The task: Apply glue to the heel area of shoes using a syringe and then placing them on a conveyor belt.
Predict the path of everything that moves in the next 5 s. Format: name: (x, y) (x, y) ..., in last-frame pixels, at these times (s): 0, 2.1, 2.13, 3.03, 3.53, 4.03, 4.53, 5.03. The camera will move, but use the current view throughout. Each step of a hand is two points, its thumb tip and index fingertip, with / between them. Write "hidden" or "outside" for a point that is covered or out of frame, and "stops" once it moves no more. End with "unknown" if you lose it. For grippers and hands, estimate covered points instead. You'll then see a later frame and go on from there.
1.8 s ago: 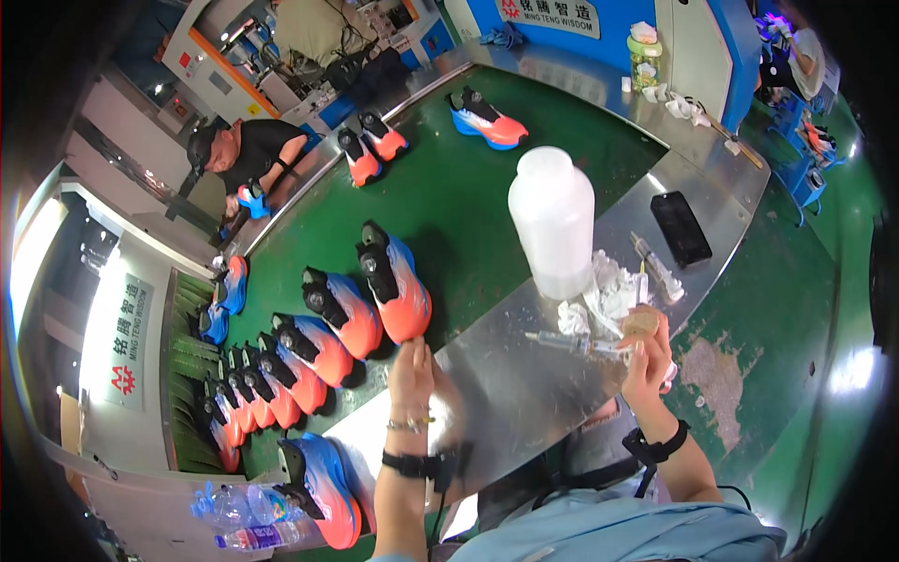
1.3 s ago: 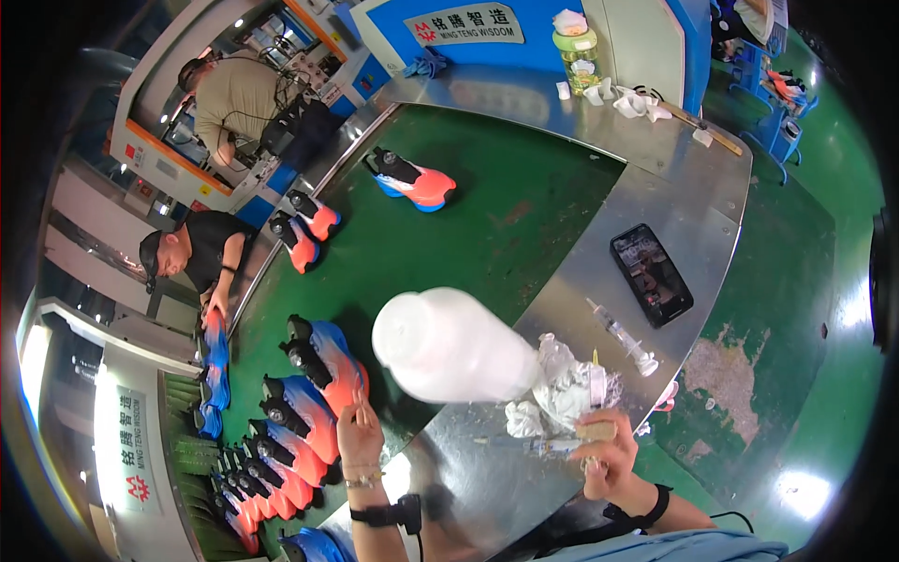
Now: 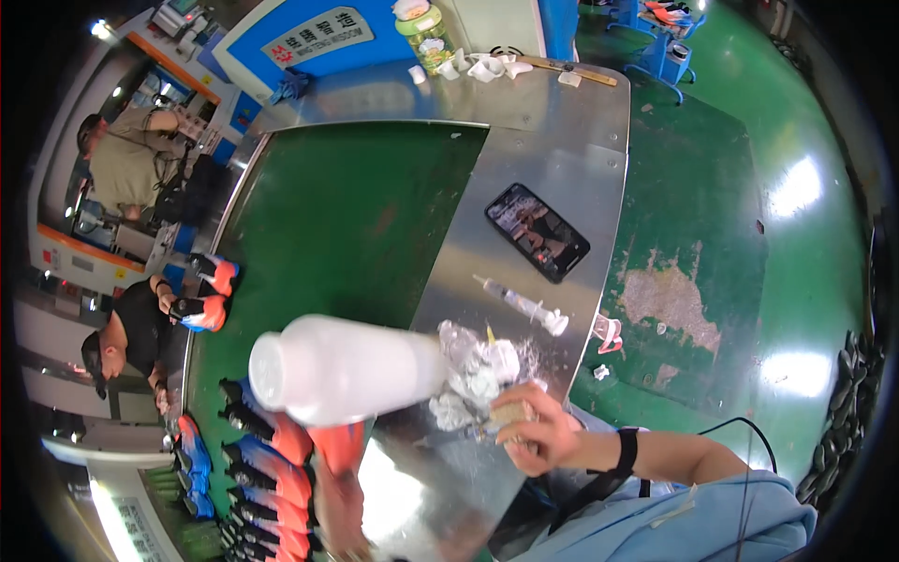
orange and blue sneaker: (337, 443) outside outside (374, 549) (379, 526) (413, 551) (425, 561) outside
clear syringe with yellow needle: (499, 365) outside outside (456, 550) (433, 541) (427, 546) outside outside
tan sponge block: (510, 413) outside outside (491, 552) (460, 548) (456, 550) outside outside
left hand: (334, 419)/(337, 411) outside/(282, 541) outside/(279, 539) (280, 541)/(275, 520) (303, 540)/(312, 530) outside outside outside/(480, 526)
right hand: (505, 445)/(501, 434) outside outside (509, 537)/outside (478, 541)/outside (480, 534)/outside (504, 547)/outside outside

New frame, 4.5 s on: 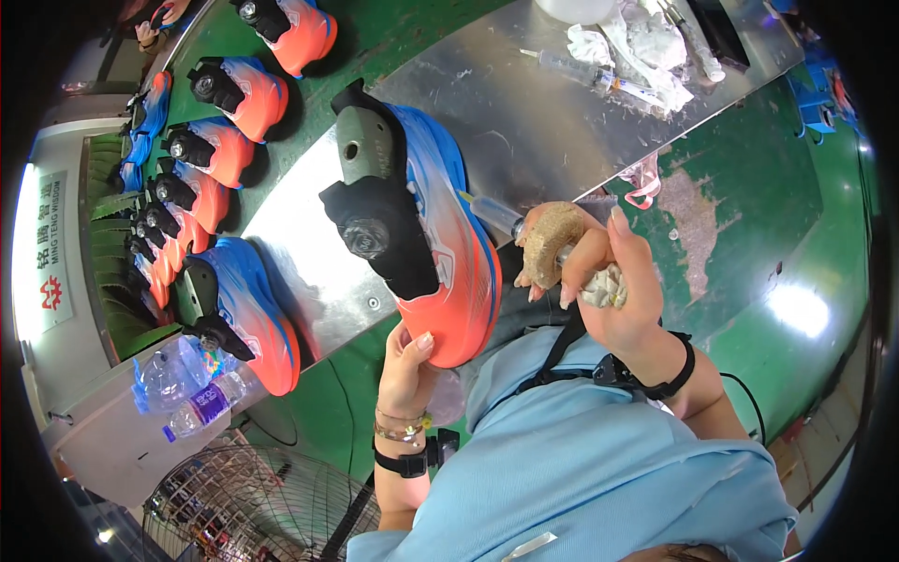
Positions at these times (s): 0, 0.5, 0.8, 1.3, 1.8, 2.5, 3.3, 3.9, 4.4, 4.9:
orange and blue sneaker: (419, 232) (428, 204) (446, 184) (457, 143) (442, 101) (451, 135) (324, 8) (278, 28) stops
clear syringe with yellow needle: (497, 215) (591, 252) (626, 233) (633, 207) (604, 215) (673, 208) (732, 156) (726, 118) (709, 78) (689, 42)
tan sponge block: (551, 242) (664, 304) (692, 304) (682, 293) (633, 318) (689, 317) (734, 212) (733, 164) (706, 122) (729, 82)
left hand: (423, 336)/(434, 302) (490, 285)/(513, 224) (525, 228)/(543, 171) (529, 151)/(555, 116) (513, 111)/(537, 105) (514, 181)/(533, 155) (319, 44)/(337, 37) (280, 52)/(297, 39) outside outside
right hand: (625, 213)/(561, 287) (754, 286)/(665, 387) (768, 314)/(671, 384) (743, 346)/(649, 365) (649, 380)/(608, 359) (702, 382)/(646, 357) (754, 247)/(704, 246) (746, 192)/(706, 196) (721, 145)/(695, 154) (766, 100)/(732, 114)

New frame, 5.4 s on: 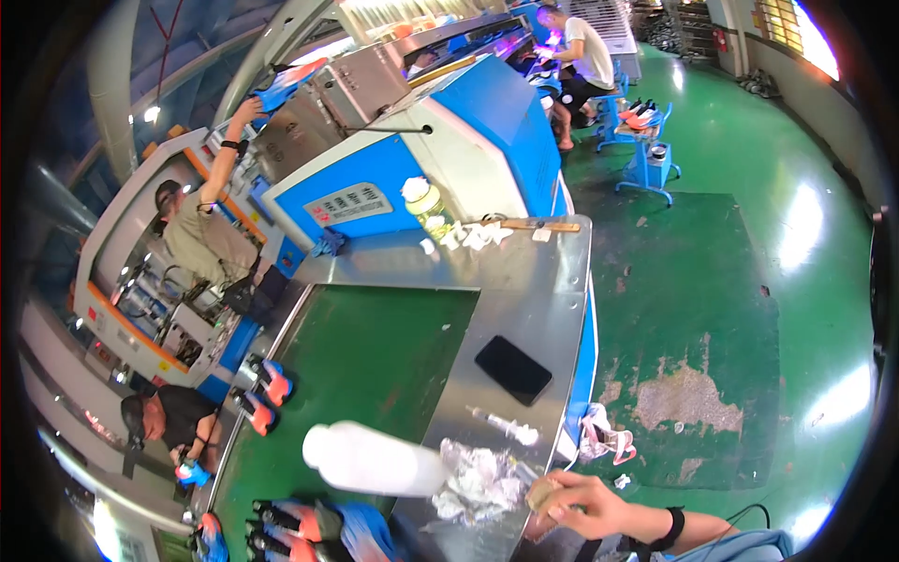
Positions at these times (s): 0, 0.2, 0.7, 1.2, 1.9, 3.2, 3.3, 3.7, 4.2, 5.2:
orange and blue sneaker: (361, 534) outside outside hidden outside outside outside outside outside outside
clear syringe with yellow needle: (525, 475) (518, 503) outside outside outside outside outside outside outside outside
tan sponge block: (544, 493) (522, 496) outside outside outside outside outside outside outside outside
left hand: (336, 494)/(342, 494) outside outside outside outside outside outside outside outside outside
right hand: (551, 513)/(546, 519) (527, 517)/(525, 519) outside outside outside outside outside outside outside outside

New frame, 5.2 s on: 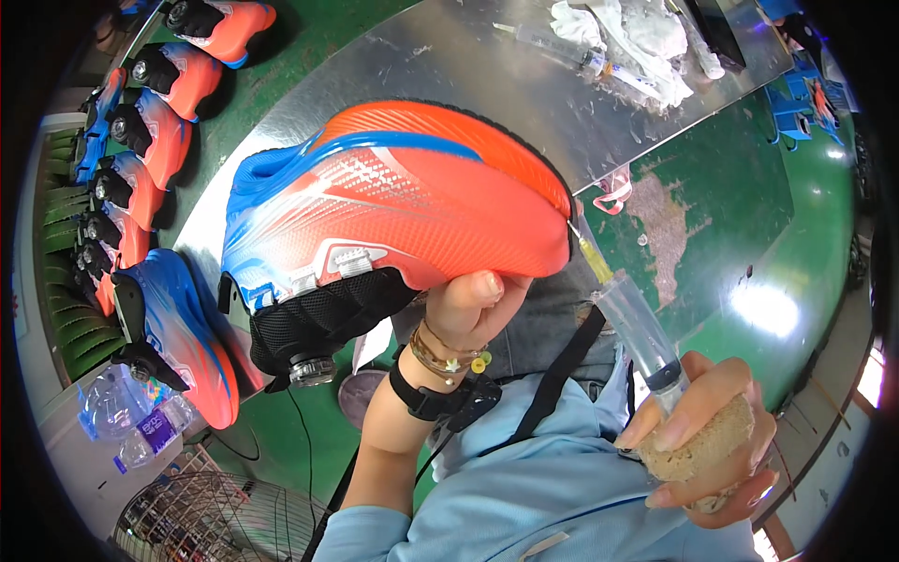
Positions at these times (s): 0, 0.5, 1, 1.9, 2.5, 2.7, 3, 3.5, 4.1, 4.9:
orange and blue sneaker: (393, 218) (369, 149) (374, 143) outside (251, 5) stops
orange and blue sneaker: hidden hidden hidden outside outside outside outside (287, 349) hidden hidden
clear syringe with yellow needle: (636, 326) (599, 303) (592, 296) (688, 82) (693, 87) (694, 83) (696, 77) (702, 100) (715, 193) (627, 259)
tan sponge block: (702, 443) (639, 443) (628, 409) (694, 127) (729, 130) (726, 109) (731, 134) (670, 121) (828, 373) (821, 374)
left hand: (489, 281)/(486, 157) (421, 168)/(475, 146) (451, 150)/(487, 142) (257, 1)/(278, 4) outside outside outside (266, 423)/(265, 390) (211, 404)/(115, 178) (226, 403)/(147, 28)
right hand: (736, 479)/(660, 514) (656, 511)/(591, 490) (637, 492)/(603, 450) (687, 158)/(675, 160) (759, 150)/(728, 159) (758, 124)/(728, 137) (755, 165)/(736, 165) (658, 152)/(662, 151) unknown

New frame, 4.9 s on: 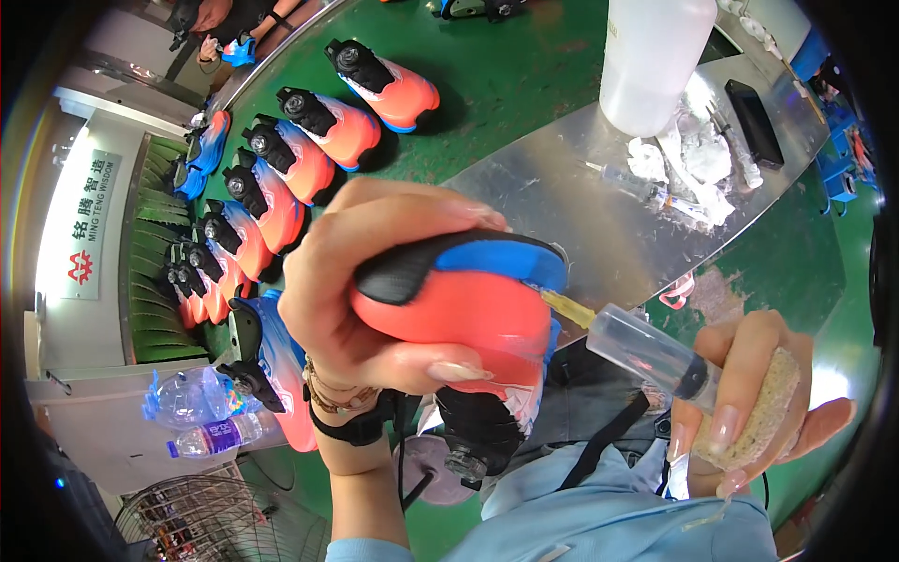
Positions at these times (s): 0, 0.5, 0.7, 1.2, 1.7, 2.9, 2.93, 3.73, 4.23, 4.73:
orange and blue sneaker: (464, 323) (434, 279) (422, 282) (402, 300) (403, 296) (454, 351) (457, 352) (514, 309) (513, 264) (515, 261)
clear syringe with yellow needle: (646, 354) (576, 331) (557, 336) (567, 356) (553, 316) (556, 392) (560, 395) (664, 381) (650, 368) (635, 374)
tan sponge block: (756, 410) (666, 364) (633, 363) (626, 382) (594, 353) (601, 428) (607, 433) (702, 451) (674, 459) (655, 455)
left hand: (503, 393)/(437, 201) (315, 265)/(319, 156) (279, 233)/(299, 152) (257, 196)/(265, 161) (302, 261)/(298, 236) (475, 449)/(492, 402) (481, 450)/(501, 400) (573, 347)/(591, 283) (554, 283)/(588, 268) (574, 276)/(590, 265)
right hand: (856, 399)/(726, 481) (770, 354)/(662, 431) (729, 351)/(632, 425) (679, 378)/(628, 434) (639, 367)/(596, 408) (654, 432)/(602, 478) (664, 442)/(607, 486) (728, 482)/(674, 516) (686, 515)/(637, 511) (656, 493)/(630, 481)

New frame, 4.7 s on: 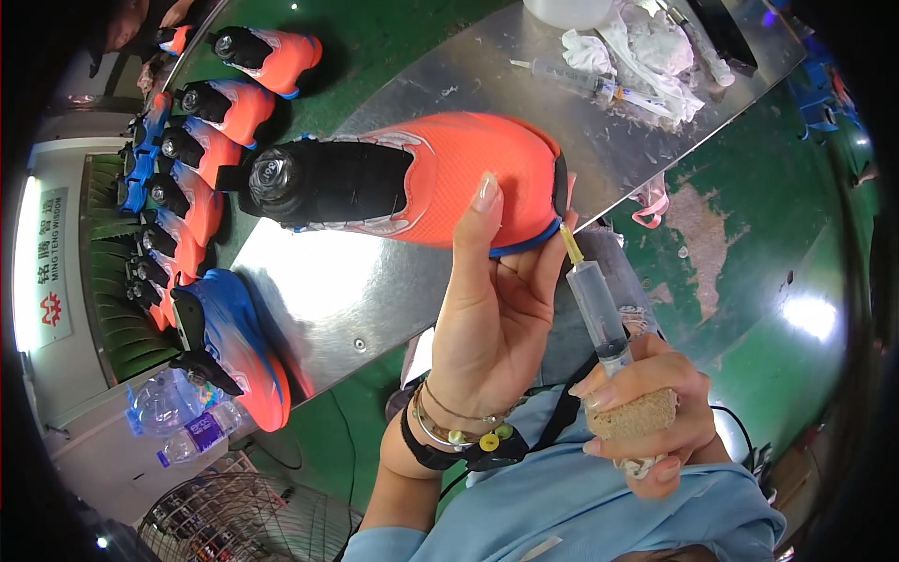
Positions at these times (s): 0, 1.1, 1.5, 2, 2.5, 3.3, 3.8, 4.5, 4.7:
orange and blue sneaker: (407, 183) (310, 40) (305, 26) stops
orange and blue sneaker: hidden outside outside outside (268, 12) (200, 405) (191, 341) (270, 237) (283, 236)
clear syringe with yellow needle: (597, 309) (658, 133) (666, 92) hidden hidden (541, 412) (557, 344) (470, 275) (480, 284)
tan sponge block: (632, 414) (714, 156) (705, 130) (737, 139) (733, 130) (753, 501) (757, 450) (577, 300) (579, 309)
left hand: (486, 189)/(518, 175) (295, 72)/(317, 67) (395, 11)/(415, 11) outside (210, 16)/(153, 8) (286, 447)/(175, 284) (292, 429)/(178, 217) (140, 239)/(129, 158) (135, 226)/(134, 161)
right hand: (636, 466)/(603, 449) (739, 202)/(683, 202) (746, 149)/(690, 164) (783, 147)/(728, 182) (767, 163)/(718, 180) unknown

